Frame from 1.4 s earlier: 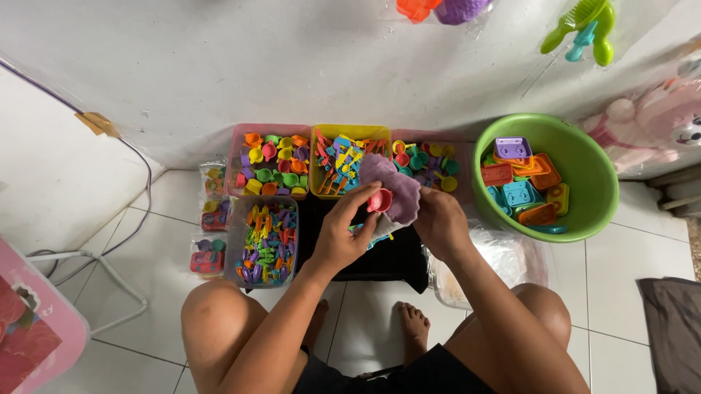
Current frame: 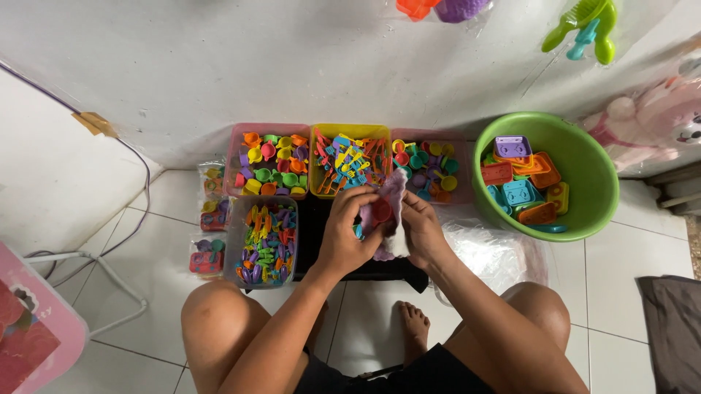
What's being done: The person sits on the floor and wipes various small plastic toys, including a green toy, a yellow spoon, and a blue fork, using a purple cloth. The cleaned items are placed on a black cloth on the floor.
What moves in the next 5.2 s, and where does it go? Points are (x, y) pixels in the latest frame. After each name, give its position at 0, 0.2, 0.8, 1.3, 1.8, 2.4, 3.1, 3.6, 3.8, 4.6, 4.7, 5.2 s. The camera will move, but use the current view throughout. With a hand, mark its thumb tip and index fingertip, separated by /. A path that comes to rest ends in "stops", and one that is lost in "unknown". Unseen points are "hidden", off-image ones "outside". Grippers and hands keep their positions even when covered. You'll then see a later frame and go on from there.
purple and white cloth: (394, 213) (391, 213) (383, 220) (392, 218) (391, 205) (392, 214) (390, 220) (380, 225) (396, 200) (389, 224) (388, 224) (386, 218)
small red toy cup: (380, 210) (375, 207) hidden hidden (377, 210) (378, 213) (378, 201) (377, 208) (367, 189) (374, 210) stops
left hand: (391, 223)/(381, 199) (385, 217)/(372, 196) (377, 216)/(383, 183) (391, 222)/(388, 195) (381, 214)/(380, 196) (381, 218)/(385, 200) (384, 207)/(381, 194) (378, 197)/(381, 201) (374, 197)/(367, 180) (374, 215)/(374, 204) stops
right hand: (395, 199)/(388, 195) (386, 205)/(387, 194) (387, 198)/(391, 193) (395, 194)/(393, 200) (380, 206)/(380, 204) (384, 209)/(391, 211) (388, 203)/(392, 207) (386, 199)/(378, 192) (403, 186)/(401, 179) (385, 205)/(387, 195) (385, 207)/(388, 198) (391, 197)/(394, 195)

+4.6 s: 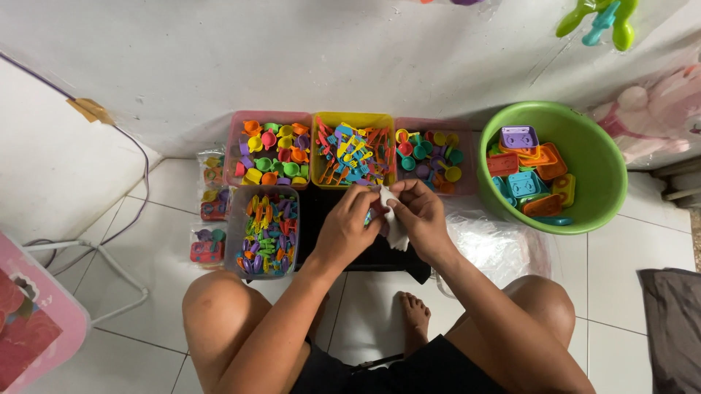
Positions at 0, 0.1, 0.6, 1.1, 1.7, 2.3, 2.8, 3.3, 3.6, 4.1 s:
purple and white cloth: (393, 219) (392, 219) (390, 213) (392, 222) (398, 196) (394, 210) (390, 207) (392, 206) (382, 212) (395, 206)
small red toy cup: (378, 206) (377, 205) (380, 203) (378, 207) (373, 196) (376, 195) (377, 202) (374, 196) (367, 219) (368, 201)
left hand: (378, 211)/(379, 199) (377, 211)/(375, 199) (381, 214)/(378, 197) (387, 212)/(377, 187) (385, 204)/(372, 185) (384, 206)/(375, 186) (387, 208)/(381, 185) (384, 203)/(373, 185) (372, 197)/(373, 204) (375, 210)/(378, 180)
right hand: (389, 200)/(392, 190) (390, 201)/(393, 192) (395, 191)/(399, 189) (390, 194)/(396, 190) (414, 178)/(410, 180) (386, 199)/(399, 186) (390, 195)/(399, 190) (395, 192)/(400, 190) (381, 203)/(393, 199) (408, 181)/(410, 185)

